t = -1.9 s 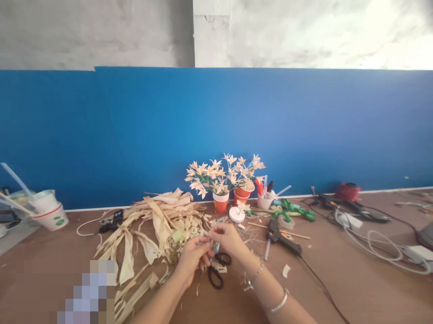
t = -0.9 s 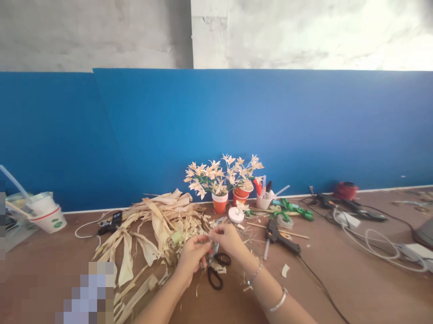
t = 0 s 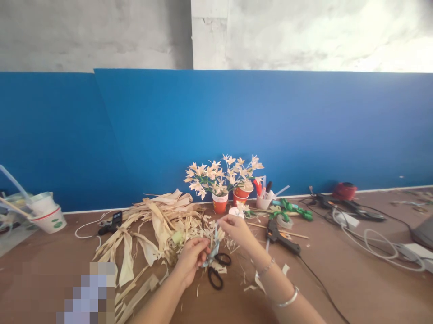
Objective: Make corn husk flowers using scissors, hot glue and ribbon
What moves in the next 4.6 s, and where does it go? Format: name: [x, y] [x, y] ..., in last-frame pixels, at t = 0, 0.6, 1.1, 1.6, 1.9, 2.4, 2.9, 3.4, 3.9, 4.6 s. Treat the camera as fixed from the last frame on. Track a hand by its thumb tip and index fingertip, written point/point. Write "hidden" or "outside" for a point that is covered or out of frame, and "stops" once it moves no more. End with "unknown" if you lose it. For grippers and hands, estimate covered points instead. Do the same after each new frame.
black hot glue gun: [277, 237] [274, 233] [273, 227] [230, 249] stops
right hand: [220, 222]/[220, 227] [285, 242]/[280, 233] [261, 228]/[260, 226] [228, 251]/[226, 253] [229, 251]/[225, 253] [229, 252]/[225, 253] [230, 253]/[226, 255] [231, 254]/[227, 256] stops

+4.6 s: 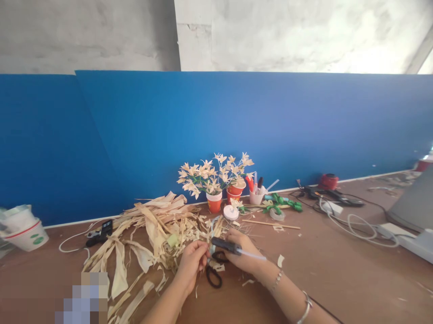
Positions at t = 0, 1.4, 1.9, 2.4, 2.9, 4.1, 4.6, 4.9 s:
black hot glue gun: [227, 246] [228, 248] [228, 247] [241, 237] [268, 226] [270, 230] stops
small corn husk flower: [208, 243] [208, 243] [208, 242] [207, 239] [182, 230] [197, 230] [197, 232] [199, 234]
left hand: [209, 243]/[208, 251] [211, 242]/[209, 251] [209, 243]/[208, 251] [208, 243]/[208, 249] [187, 232]/[188, 236] [196, 232]/[198, 233] [197, 234]/[198, 237] [196, 233]/[197, 238]
right hand: [227, 250]/[226, 253] [227, 253]/[227, 255] [230, 251]/[229, 254] [239, 240]/[239, 238] [276, 234]/[274, 226] [203, 238]/[206, 233] [202, 238]/[203, 239] [201, 233]/[203, 234]

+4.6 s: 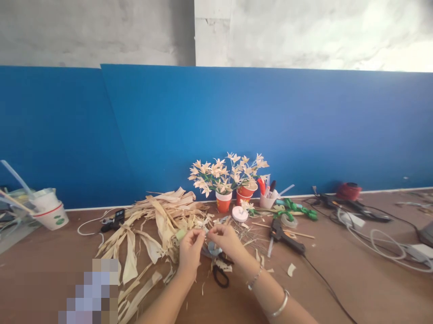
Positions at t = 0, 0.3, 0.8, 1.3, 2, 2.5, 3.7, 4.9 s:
right hand: [209, 236]/[210, 237] [209, 231]/[211, 232] [207, 230]/[214, 234] [208, 231]/[213, 231] [209, 231]/[209, 235] [212, 229]/[212, 235] [221, 231]/[212, 219] [216, 238]/[211, 231]

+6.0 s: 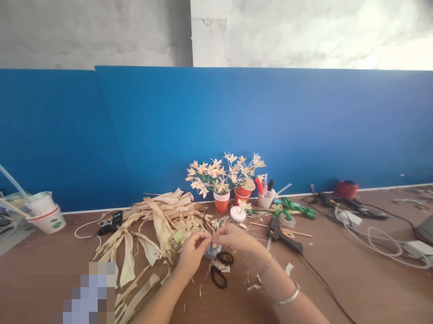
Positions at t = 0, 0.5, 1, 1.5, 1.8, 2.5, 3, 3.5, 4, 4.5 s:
right hand: [215, 242]/[213, 247] [218, 241]/[212, 238] [217, 246]/[216, 250] [215, 248]/[211, 237] [217, 241]/[214, 240] [217, 245]/[212, 238] [215, 241]/[212, 241] [218, 245]/[214, 246] [217, 246]/[214, 245] [215, 240]/[213, 241]

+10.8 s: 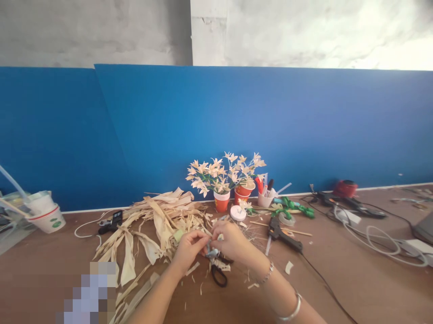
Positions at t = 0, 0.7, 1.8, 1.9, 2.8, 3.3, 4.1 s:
left hand: [210, 238]/[209, 241] [210, 237]/[208, 243] [207, 238]/[207, 244] [207, 238]/[207, 244] [209, 236]/[208, 239] [204, 230]/[204, 232] [210, 230]/[210, 240]
right hand: [214, 242]/[212, 244] [217, 240]/[216, 243] [216, 241]/[214, 245] [216, 242]/[214, 245] [216, 237]/[212, 241] [214, 230]/[211, 234] [216, 228]/[211, 222]

